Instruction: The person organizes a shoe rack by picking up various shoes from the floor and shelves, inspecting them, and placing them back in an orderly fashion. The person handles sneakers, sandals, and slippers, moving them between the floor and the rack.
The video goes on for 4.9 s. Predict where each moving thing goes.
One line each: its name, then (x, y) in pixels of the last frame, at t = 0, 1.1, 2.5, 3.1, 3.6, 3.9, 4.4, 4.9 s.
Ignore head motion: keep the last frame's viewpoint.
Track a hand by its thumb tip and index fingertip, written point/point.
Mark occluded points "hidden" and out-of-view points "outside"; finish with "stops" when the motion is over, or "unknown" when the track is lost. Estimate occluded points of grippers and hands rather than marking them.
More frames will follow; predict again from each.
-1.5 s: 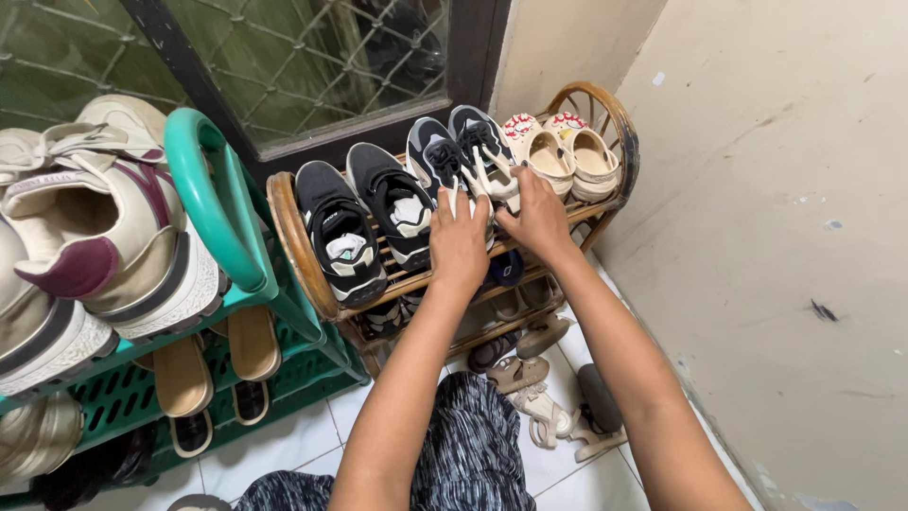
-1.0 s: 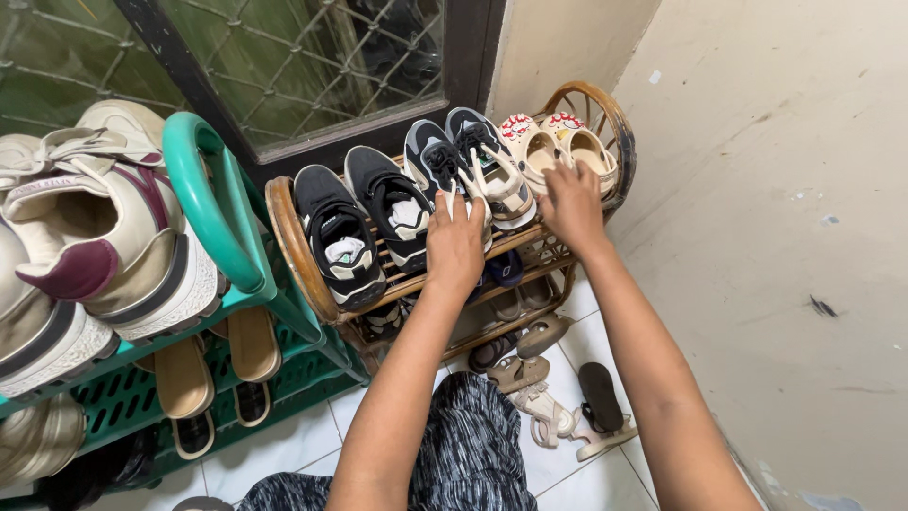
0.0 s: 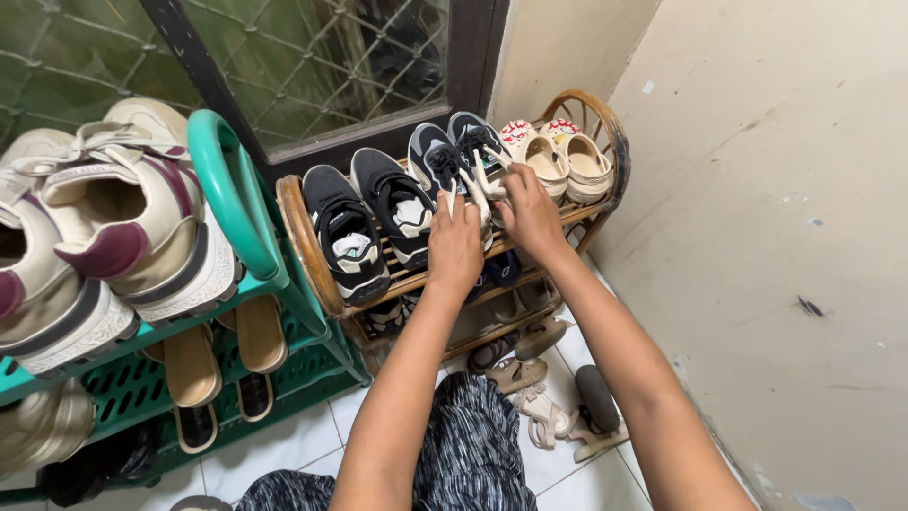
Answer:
pair of black, grey and beige sneakers: (465, 170) (480, 364) (449, 399) (453, 403) (462, 400) (459, 394) (472, 377) (471, 379)
pair of cream clogs with red cartoon charms: (559, 159) (559, 159) (559, 159) (563, 156) (559, 161) (553, 168) (502, 176) (496, 175)
left hand: (470, 232)/(469, 211) (488, 444)/(482, 416) (452, 464)/(455, 409) (462, 477)/(459, 419) (469, 474)/(467, 418) (466, 467)/(467, 415) (472, 451)/(484, 413) (469, 453)/(485, 414)
right hand: (500, 205)/(505, 183) (519, 412)/(527, 391) (491, 365)/(494, 326) (552, 197)/(560, 184) (565, 156)/(582, 145) (554, 171)/(575, 166) (502, 181)/(522, 175) (494, 179)/(516, 169)

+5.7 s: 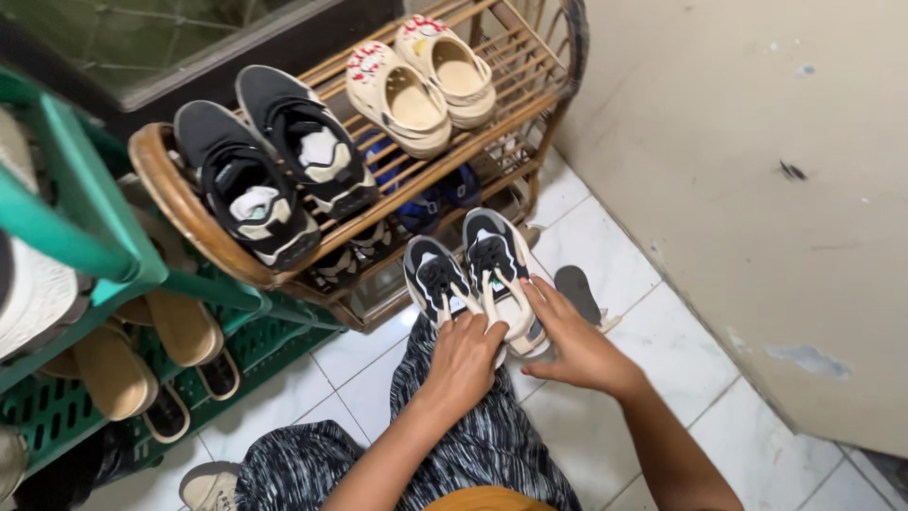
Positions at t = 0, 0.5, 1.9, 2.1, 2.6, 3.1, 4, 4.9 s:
pair of black, grey and beige sneakers: (472, 284) (490, 290) (493, 299) (503, 294) (507, 293) (493, 294) (460, 255) (418, 257)
left hand: (484, 353)/(500, 331) (505, 359)/(520, 348) (510, 373)/(511, 368) (516, 375)/(529, 359) (516, 386)/(529, 368) (505, 379)/(517, 367) (232, 298)/(150, 319) (238, 285)/(206, 296)
right hand: (526, 369)/(527, 279) (519, 360)/(540, 299) (492, 326)/(513, 302) (503, 320)/(515, 294) (517, 314)/(520, 296) (502, 313)/(507, 293) (467, 255)/(464, 239) (417, 248)/(416, 239)

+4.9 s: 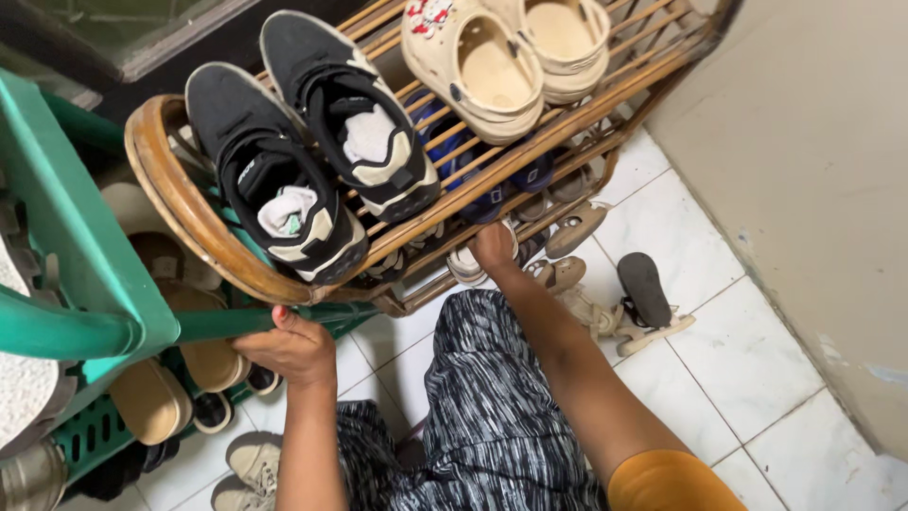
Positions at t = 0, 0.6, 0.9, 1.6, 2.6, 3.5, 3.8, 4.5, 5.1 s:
dark brown strapped sandal: (531, 248) (531, 248) (531, 248) (531, 248) (531, 248) (531, 248) (531, 248) (528, 271) (534, 275)
left hand: (284, 310)/(249, 315) (288, 308)/(244, 313) (286, 309)/(253, 313) (286, 305)/(252, 309) (287, 307)/(263, 316) (406, 334)/(337, 345) (536, 355)/(518, 320) (526, 364)/(517, 336) (515, 355)/(516, 327)
right hand: (473, 238)/(473, 228) (447, 213)/(453, 194) (447, 222)/(451, 200) (451, 226)/(452, 207) (458, 268)/(458, 267) (587, 373)/(603, 352) (577, 367)/(589, 346) (512, 297)/(507, 284) (518, 315)/(521, 304)

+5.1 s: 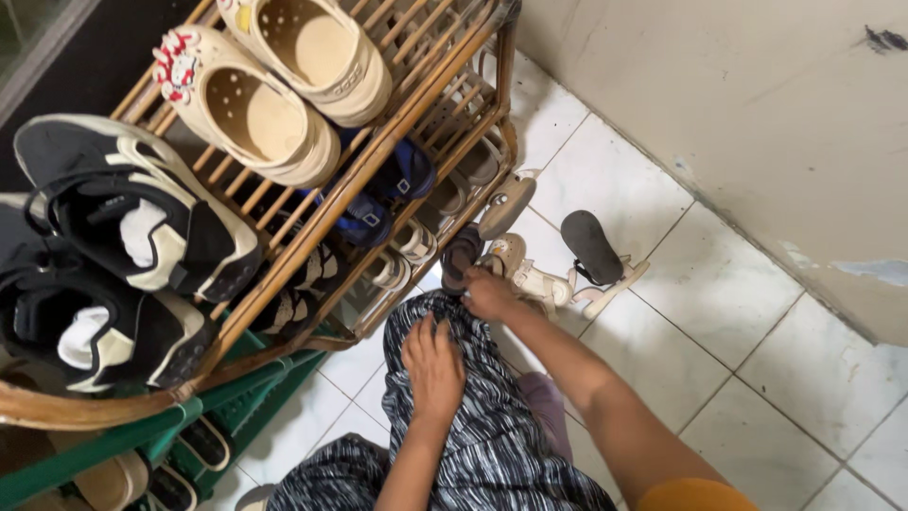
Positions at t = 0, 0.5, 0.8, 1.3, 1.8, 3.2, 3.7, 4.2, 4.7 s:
dark brown strapped sandal: (461, 258) (500, 273) (489, 261) (496, 264) (496, 275) (332, 375) (347, 369) (363, 374) (372, 367)
dark brown strapped sandal: (592, 247) (592, 247) (592, 247) (592, 239) (578, 237) (380, 347) (374, 381) (410, 395) (419, 373)
left hand: (450, 346)/(441, 319) (486, 307)/(491, 283) (490, 314)/(495, 305) (487, 321)/(494, 312) (486, 328)/(494, 319) (411, 396)/(401, 375) (416, 398)/(409, 381) (426, 414)/(424, 403) (440, 411)/(441, 405)
right hand: (465, 300)/(467, 287) (499, 316)/(494, 302) (545, 284)/(546, 277) (603, 253)/(609, 256) (585, 248)/(599, 243) (426, 404)/(411, 391) (399, 399)/(399, 388) (414, 365)/(415, 353) (405, 387)/(403, 346)

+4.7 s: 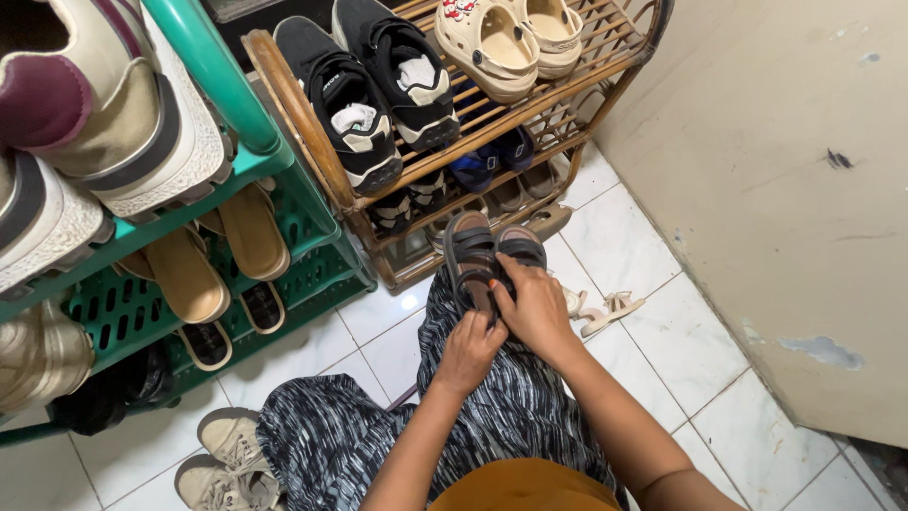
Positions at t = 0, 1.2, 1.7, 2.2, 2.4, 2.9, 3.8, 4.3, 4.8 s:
dark brown strapped sandal: (471, 263) (462, 255) (471, 256) (487, 257) (498, 262) (500, 266) (561, 254) (564, 251) (601, 82)
dark brown strapped sandal: (521, 267) (520, 244) (529, 246) (545, 242) (556, 245) (556, 246) (620, 233) (619, 227) (665, 48)
left hand: (494, 332)/(500, 323) (483, 329)/(493, 317) (492, 334)/(502, 322) (515, 337)/(514, 314) (513, 338)/(510, 310) (512, 339)/(512, 308) (566, 90)/(566, 37) (548, 75)/(557, 57) (535, 87)/(545, 61)
right hand: (495, 283)/(502, 253) (490, 270)/(522, 242) (498, 269)/(504, 256) (518, 261)/(523, 248) (529, 264)/(532, 251) (532, 267)/(534, 253) (591, 252)/(594, 243) (593, 251)/(596, 241) (652, 66)/(654, 52)

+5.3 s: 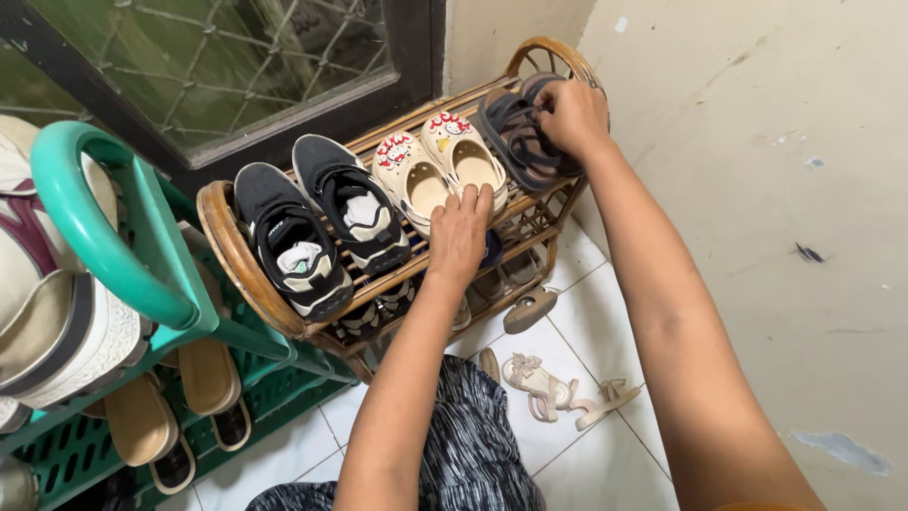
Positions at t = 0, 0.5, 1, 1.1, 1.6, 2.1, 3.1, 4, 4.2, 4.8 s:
pair of cream clogs with red cartoon charms: (441, 172) (439, 170) (438, 169) (438, 171) (438, 175) (435, 174) (448, 202) stops
dark brown strapped sandal: (555, 119) (552, 120) (550, 119) (545, 116) (547, 121) (569, 163) (569, 163) (569, 163) hidden hidden
left hand: (473, 219)/(482, 186) (474, 220)/(485, 189) (473, 222)/(483, 190) (474, 220)/(483, 190) (468, 223)/(485, 179) (436, 248)/(455, 201) (452, 258)/(450, 212) (454, 402)/(463, 368) (448, 422)/(472, 381) (458, 400)/(479, 374)
right hand: (540, 115)/(539, 104) (533, 118)/(537, 98) (560, 167)/(578, 125) (559, 162)/(576, 119) (558, 171)/(576, 130) (482, 213)/(495, 173) (470, 230)/(479, 184) (466, 472)/(469, 408) (465, 505)/(462, 427) (501, 409)/(507, 365)

